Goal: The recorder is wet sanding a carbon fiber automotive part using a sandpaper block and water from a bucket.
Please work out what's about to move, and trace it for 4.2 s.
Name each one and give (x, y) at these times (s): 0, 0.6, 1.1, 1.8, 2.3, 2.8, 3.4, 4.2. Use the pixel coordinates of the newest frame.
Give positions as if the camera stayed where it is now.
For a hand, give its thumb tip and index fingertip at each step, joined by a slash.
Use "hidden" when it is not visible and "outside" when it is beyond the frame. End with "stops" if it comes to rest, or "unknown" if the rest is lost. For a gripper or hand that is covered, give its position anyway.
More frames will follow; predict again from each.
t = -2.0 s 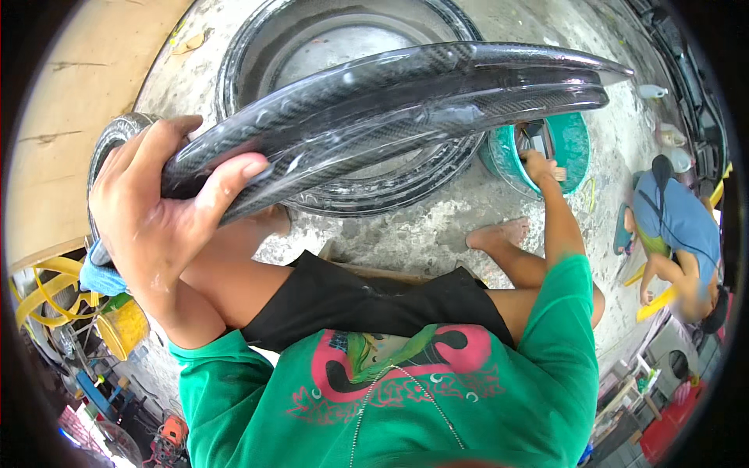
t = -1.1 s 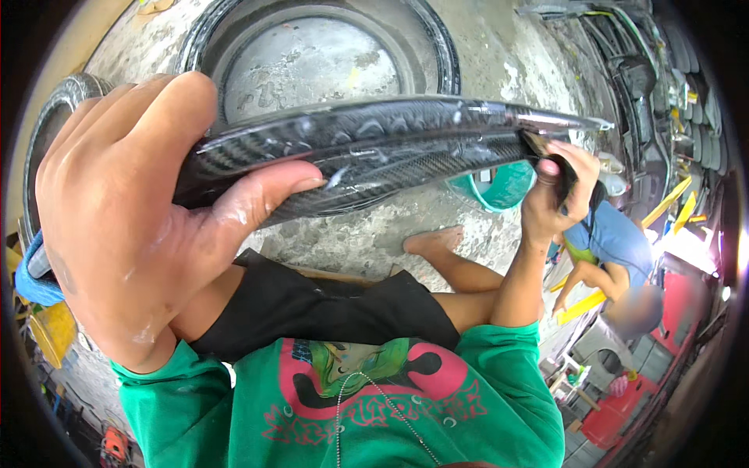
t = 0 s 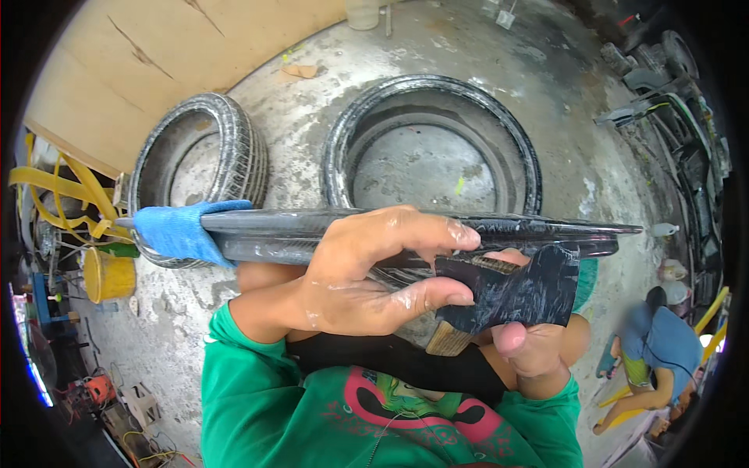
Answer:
long carbon fiber spoiler: (392, 234) (392, 234) (392, 234) (392, 234) (392, 234) (392, 234) (392, 234) (434, 252)
black sandpaper sheet: (517, 292) (520, 316) (522, 310) (505, 373) (508, 355) (507, 348) (502, 335) (514, 297)
flat wooden sanding stick: (468, 310) (480, 328) (483, 337) (476, 352) (470, 315) (481, 332) (515, 314) (512, 259)
left hand: (453, 302)/(463, 251) (458, 328)/(472, 281) (455, 356)/(465, 318) (454, 352)/(462, 343) (455, 349)/(454, 343) (456, 346)/(452, 343) (449, 338)/(464, 305) (418, 235)/(368, 205)
right hand: (517, 335)/(488, 260) (496, 381)/(474, 283) (532, 338)/(452, 281) (453, 357)/(452, 316) (483, 366)/(487, 320) (481, 375)/(484, 290) (518, 312)/(526, 286) (533, 262)/(530, 257)

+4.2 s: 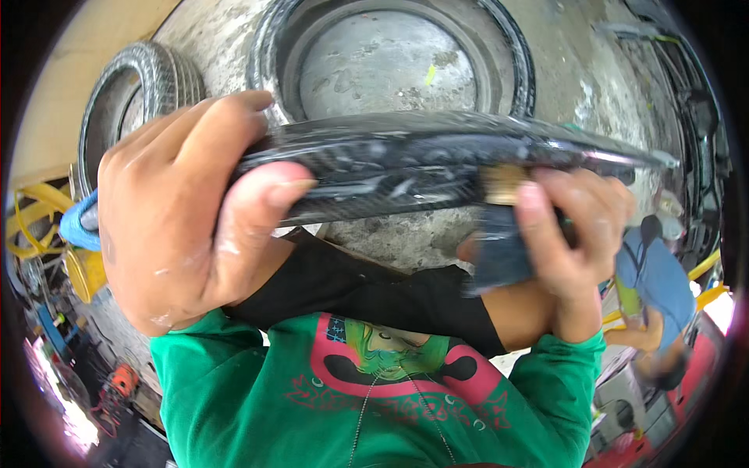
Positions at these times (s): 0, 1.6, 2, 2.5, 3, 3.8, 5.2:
long carbon fiber spoiler: (392, 164) (457, 162) (468, 165) (469, 168) (474, 170) (485, 173) (478, 171)
black sandpaper sheet: (506, 248) (620, 212) (621, 217) (649, 209) (651, 204) (652, 197) (649, 204)
flat wooden sanding stick: (503, 187) (608, 180) (610, 183) (641, 187) (642, 187) (638, 187) (620, 186)
left hand: (306, 182)/(241, 134) (273, 183)/(220, 145) (272, 191)/(221, 151) (294, 196)/(239, 139) (294, 212)/(232, 152) (285, 210)/(222, 158) (240, 207)/(208, 145)
right hand: (534, 193)/(533, 191) (609, 194)/(618, 184) (612, 197)/(620, 188) (634, 188)/(638, 181) (634, 187)/(638, 180) (637, 187)/(641, 184) (633, 189)/(632, 177)

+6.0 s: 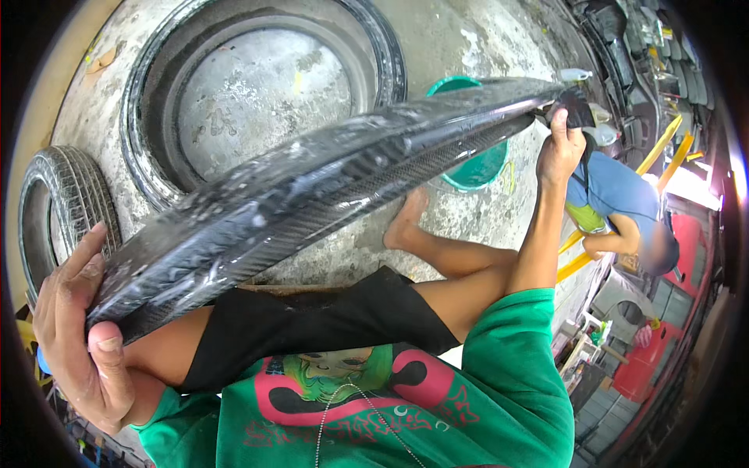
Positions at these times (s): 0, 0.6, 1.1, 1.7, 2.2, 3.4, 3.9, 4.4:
long carbon fiber spoiler: (334, 178) (337, 171) (350, 181) (297, 197) (250, 230) (247, 230) (277, 216) (334, 156)
black sandpaper sheet: (571, 111) (567, 117) (572, 115) (514, 134) (566, 125) (546, 122) (603, 124) (541, 119)
flat wooden sanding stick: (544, 113) (528, 113) (546, 121) (483, 134) hidden hidden hidden (517, 163)
left hand: (102, 330)/(84, 275) (101, 339)/(83, 285) (117, 326)/(94, 272) (100, 333)/(85, 282) (109, 335)/(98, 255) (116, 326)/(99, 255) (129, 319)/(82, 237) (450, 240)/(451, 137)
right hand: (558, 112)/(549, 101) (549, 112)/(539, 103) (556, 113)/(553, 104) (510, 133)/(505, 119) (543, 126)/(543, 110) (515, 132)/(520, 107) (598, 122)/(596, 111) (544, 120)/(530, 121)

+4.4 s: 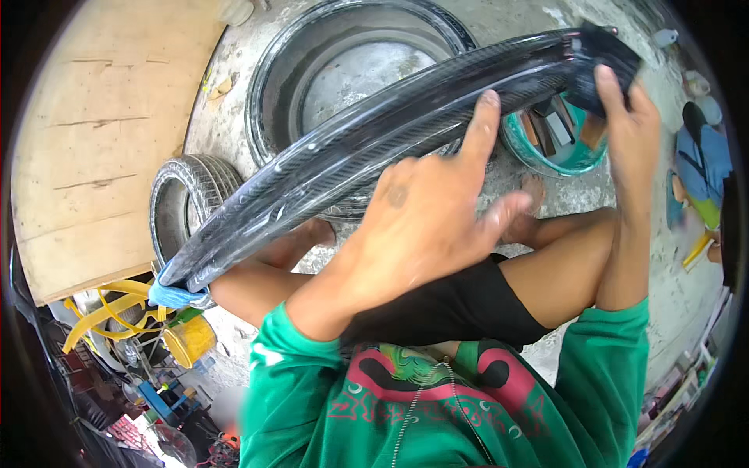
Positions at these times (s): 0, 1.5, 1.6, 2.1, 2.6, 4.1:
long carbon fiber spoiler: (374, 135) (330, 172) (339, 165) (392, 140) (410, 126) (517, 62)
black sandpaper sheet: (603, 70) hidden (632, 94) (676, 108) (694, 128) (691, 146)
flat wooden sanding stick: (593, 129) hidden (592, 131) (627, 128) (647, 146) (660, 184)
left hand: (504, 208)/(481, 102) (383, 244)/(342, 170) (434, 225)/(393, 140) (605, 139)/(562, 65) (614, 127)/(577, 62) (491, 64)/(500, 1)

